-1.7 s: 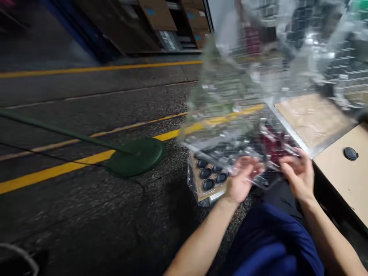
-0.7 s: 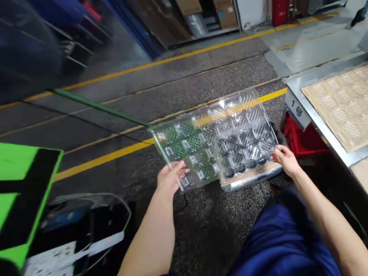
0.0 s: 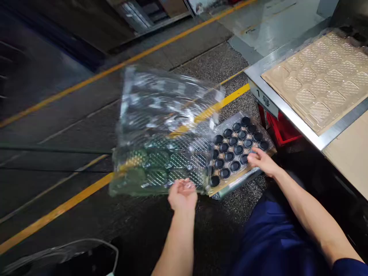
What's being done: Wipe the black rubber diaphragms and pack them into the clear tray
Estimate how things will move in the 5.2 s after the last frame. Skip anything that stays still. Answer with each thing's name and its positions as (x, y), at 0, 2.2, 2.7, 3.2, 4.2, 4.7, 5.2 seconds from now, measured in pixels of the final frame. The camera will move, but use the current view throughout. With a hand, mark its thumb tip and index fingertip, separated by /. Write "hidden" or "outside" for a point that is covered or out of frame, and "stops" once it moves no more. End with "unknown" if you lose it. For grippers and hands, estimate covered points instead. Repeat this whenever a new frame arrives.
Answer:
clear plastic tray: (164, 134) (226, 149) (237, 144) hidden hidden hidden hidden
right hand: (249, 159)/(251, 150) (270, 148)/(270, 144) (276, 171)/(275, 167) outside outside unknown

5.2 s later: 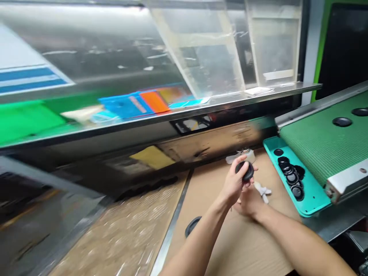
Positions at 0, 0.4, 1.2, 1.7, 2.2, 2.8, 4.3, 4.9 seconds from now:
cream half-round sponge: (219, 193) (212, 193) (212, 190) (229, 178) (214, 190) (226, 184) (210, 195) (210, 195)
black rubber diaphragm: (244, 170) (222, 191) (222, 188) (226, 189) (224, 190) (224, 191) hidden (232, 206)
left hand: (251, 162)/(249, 159) (211, 186)/(221, 180) (217, 188)/(224, 183) (216, 187)/(223, 184) (218, 187)/(224, 181) (214, 187)/(219, 182) unknown
right hand: (235, 200)/(234, 193) (219, 196)/(222, 184) (220, 196)/(219, 187) (234, 179)/(241, 165) (224, 192)/(226, 184) (234, 183)/(239, 176) (227, 197)/(229, 199) (231, 197)/(234, 201)

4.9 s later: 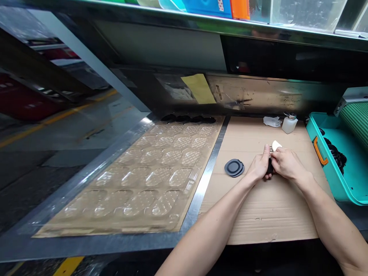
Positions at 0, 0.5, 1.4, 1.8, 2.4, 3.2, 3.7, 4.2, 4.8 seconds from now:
cream half-round sponge: (277, 146) (277, 146) (281, 152) (283, 153) (285, 153) (288, 152) hidden hidden (266, 151)
black rubber diaphragm: (269, 166) (268, 156) (270, 159) (261, 165) (237, 167) (236, 166) (234, 167) stops
black rubber diaphragm: hidden hidden hidden hidden hidden outside outside outside (260, 151)
left hand: (268, 144)/(275, 167) (281, 161)/(263, 136) (285, 164)/(262, 139) (269, 164)/(259, 158) (240, 156)/(232, 160) (247, 171)/(246, 154) outside outside (261, 142)/(269, 143)
right hand: (273, 158)/(272, 162) (290, 148)/(289, 141) (276, 154)/(276, 148) (276, 154)/(276, 148) (275, 155)/(276, 151) (275, 155)/(275, 152) unknown

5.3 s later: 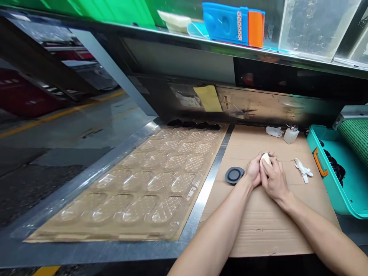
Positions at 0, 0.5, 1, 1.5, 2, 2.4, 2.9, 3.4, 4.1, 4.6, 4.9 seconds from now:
cream half-round sponge: (266, 159) (278, 153) (272, 152) (281, 155) (280, 166) (280, 166) (280, 166) (280, 166) hidden hidden hidden
small white cloth: (303, 170) (303, 170) (303, 170) (303, 170) (295, 162) (300, 128) (295, 126) (300, 135) (274, 158) stops
black rubber diaphragm: (265, 159) (266, 160) (266, 159) (266, 159) (260, 159) (272, 166) (274, 165) (270, 159) (272, 165) (274, 170) (275, 170)
left hand: (263, 152)/(270, 151) (262, 151)/(270, 151) (263, 152)/(272, 150) (262, 152)/(268, 151) (252, 151)/(268, 154) (265, 151)/(279, 161) (265, 149)/(279, 157) (263, 149)/(275, 153) (268, 153)/(277, 168) (273, 157)/(276, 175) (274, 158)/(278, 177)
right hand: (267, 161)/(265, 153) (275, 157)/(278, 146) (270, 158)/(273, 152) (279, 157)/(282, 154) (297, 161)/(299, 163) (301, 128)/(300, 125) (298, 127)/(296, 125) (298, 125)/(298, 127) (277, 161)/(275, 162) (278, 164)/(278, 167) (280, 164)/(280, 168)

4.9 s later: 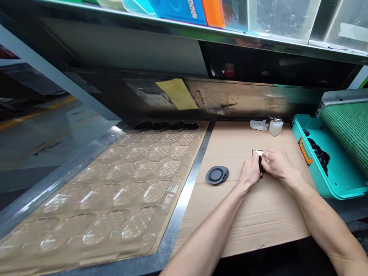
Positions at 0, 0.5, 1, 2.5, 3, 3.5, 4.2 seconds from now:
cream half-round sponge: hidden hidden hidden (263, 157) hidden hidden (270, 145)
small white cloth: (259, 153) (260, 154) (260, 153) (291, 159) stops
black rubber diaphragm: (260, 164) (261, 165) hidden (234, 139) hidden hidden (234, 138)
black rubber diaphragm: hidden hidden hidden outside outside outside (254, 155)
right hand: (265, 158)/(265, 161) (265, 158)/(266, 162) (267, 153)/(267, 156) (257, 162)/(257, 156) (255, 161)/(256, 158) unknown

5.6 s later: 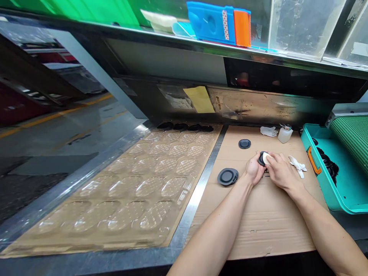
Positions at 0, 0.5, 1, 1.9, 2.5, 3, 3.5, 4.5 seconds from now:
cream half-round sponge: (266, 158) (273, 154) (283, 151) stops
small white cloth: (298, 166) (298, 166) (288, 164) (268, 160) (271, 162) hidden hidden (308, 167)
black rubber diaphragm: (262, 159) (264, 159) (258, 158) (268, 168) (272, 172) (272, 174) (273, 173) (258, 168)
left hand: (258, 152)/(267, 152) (258, 152)/(266, 153) (250, 147)/(263, 151) (263, 154)/(275, 160) (269, 155)/(276, 171) (271, 155)/(278, 173) (272, 157)/(279, 174) (266, 155)/(265, 163)
right hand: (267, 166)/(262, 162) (268, 164)/(265, 159) (290, 152)/(290, 154) (270, 163)/(268, 164) (274, 164)/(275, 169) (276, 166)/(278, 172) (277, 167)/(278, 173) (290, 151)/(289, 145)

